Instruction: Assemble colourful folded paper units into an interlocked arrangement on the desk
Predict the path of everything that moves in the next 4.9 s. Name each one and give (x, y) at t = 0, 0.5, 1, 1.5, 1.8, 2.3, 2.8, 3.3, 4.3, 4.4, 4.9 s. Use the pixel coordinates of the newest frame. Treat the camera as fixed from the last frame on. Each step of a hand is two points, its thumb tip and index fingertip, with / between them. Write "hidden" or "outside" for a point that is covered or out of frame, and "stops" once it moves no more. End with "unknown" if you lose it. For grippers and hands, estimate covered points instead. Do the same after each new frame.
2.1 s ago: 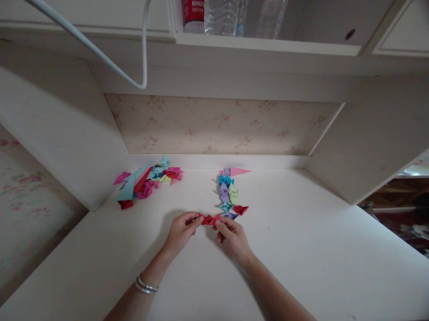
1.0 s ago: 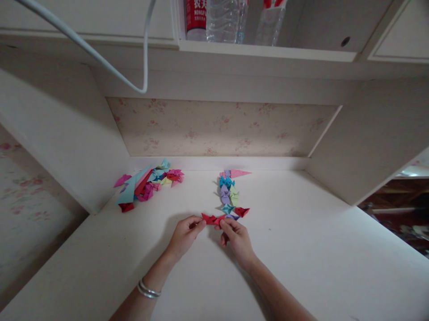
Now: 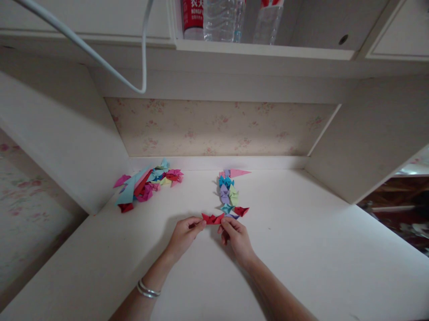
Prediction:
red paper crane: (212, 219) (213, 220) (214, 220) (214, 220) (214, 221) (214, 221) (215, 223) (234, 211) (229, 231) stops
right hand: (223, 218)/(220, 227) (222, 219)/(220, 228) (223, 218)/(217, 221) (223, 218)/(220, 226) (223, 218)/(218, 223) (223, 219)/(217, 222) (224, 217)/(220, 222) (246, 209)/(241, 212) (237, 226)/(234, 231) (237, 226)/(234, 230) (238, 225)/(235, 225)

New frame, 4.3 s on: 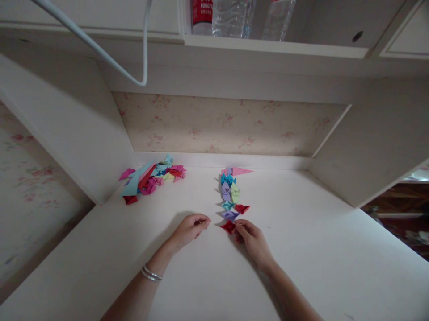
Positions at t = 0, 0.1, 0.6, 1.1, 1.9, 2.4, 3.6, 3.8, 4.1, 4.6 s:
magenta paper crane: (149, 186) (149, 186) (149, 186) (149, 186) (149, 186) (150, 186) (228, 229) stops
left hand: (210, 222)/(211, 224) (210, 222)/(211, 225) (210, 223)/(211, 225) (210, 222)/(211, 224) (150, 197)/(146, 200) (150, 191)/(148, 193) (220, 228)/(219, 237) (219, 226)/(219, 236) (219, 226)/(219, 234) (219, 226)/(220, 230)
right hand: (237, 222)/(234, 227) (237, 222)/(234, 226) (238, 222)/(235, 221) (238, 228)/(235, 228) (238, 241)/(232, 237) (236, 240)/(231, 237) (237, 227)/(233, 232) stops

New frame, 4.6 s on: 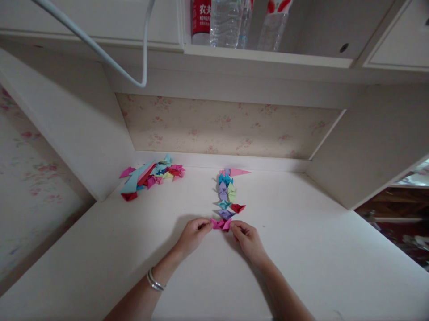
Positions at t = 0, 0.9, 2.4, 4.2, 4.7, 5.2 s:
magenta paper crane: (221, 225) (237, 223) (240, 215) stops
red paper crane: (129, 196) (129, 196) (129, 196) (129, 196) (129, 195) (145, 201)
left hand: (214, 223)/(216, 227) (229, 223)/(229, 224) (235, 213)/(233, 217) unknown
right hand: (231, 224)/(228, 230) (256, 227)/(250, 231) (261, 242)/(254, 247) (133, 200)/(135, 195) (132, 194)/(135, 196) (154, 199)/(153, 204)

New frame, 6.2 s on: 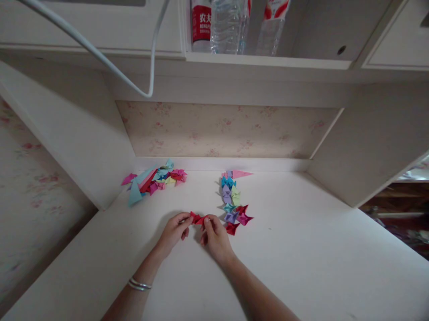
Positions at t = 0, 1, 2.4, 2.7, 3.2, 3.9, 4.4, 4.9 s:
red paper crane: (197, 218) (200, 217) (241, 224) (251, 231) (247, 230) (245, 230) (249, 230) (249, 230)
left hand: (194, 218)/(195, 220) (194, 217)/(195, 221) (199, 223)/(198, 228) (199, 224)/(198, 229) (198, 224)/(197, 229) (197, 221)/(196, 227) (172, 195)/(170, 199) unknown
right hand: (206, 219)/(203, 222) (207, 217)/(204, 221) (252, 221)/(247, 225) (262, 226)/(257, 231) (257, 225)/(252, 229) (257, 225)/(253, 225) (259, 224)/(255, 225) (262, 223)/(256, 226)

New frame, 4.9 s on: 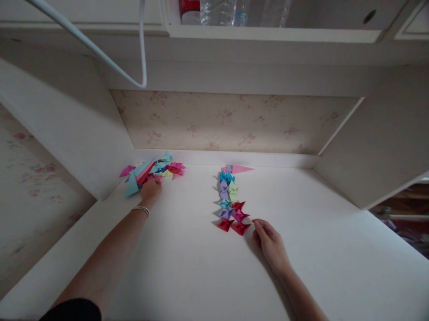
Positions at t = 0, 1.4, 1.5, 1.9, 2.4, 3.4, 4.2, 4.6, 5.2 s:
right hand: (256, 222)/(251, 224) (232, 231)/(229, 239) (232, 231)/(229, 240) (231, 231)/(231, 244) (231, 230)/(232, 245) (232, 230)/(230, 241) stops

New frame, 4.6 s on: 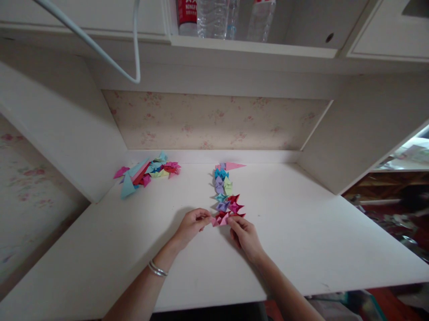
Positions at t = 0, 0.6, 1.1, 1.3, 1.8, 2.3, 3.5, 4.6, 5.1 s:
light pink paper crane: (222, 219) (222, 218) (222, 218) (222, 219) (220, 218) (227, 197) (243, 200) stops
left hand: (213, 218)/(211, 217) (212, 218)/(211, 217) (212, 218)/(211, 217) (212, 218)/(210, 217) (212, 218)/(210, 217) (226, 196)/(224, 196) (229, 196)/(227, 195) unknown
right hand: (229, 219)/(226, 225) (228, 220)/(226, 226) (228, 219)/(227, 227) (229, 219)/(227, 228) (229, 221)/(226, 228) (224, 230)/(221, 236) (224, 231)/(220, 237) (136, 196)/(135, 195) (125, 193)/(124, 191)

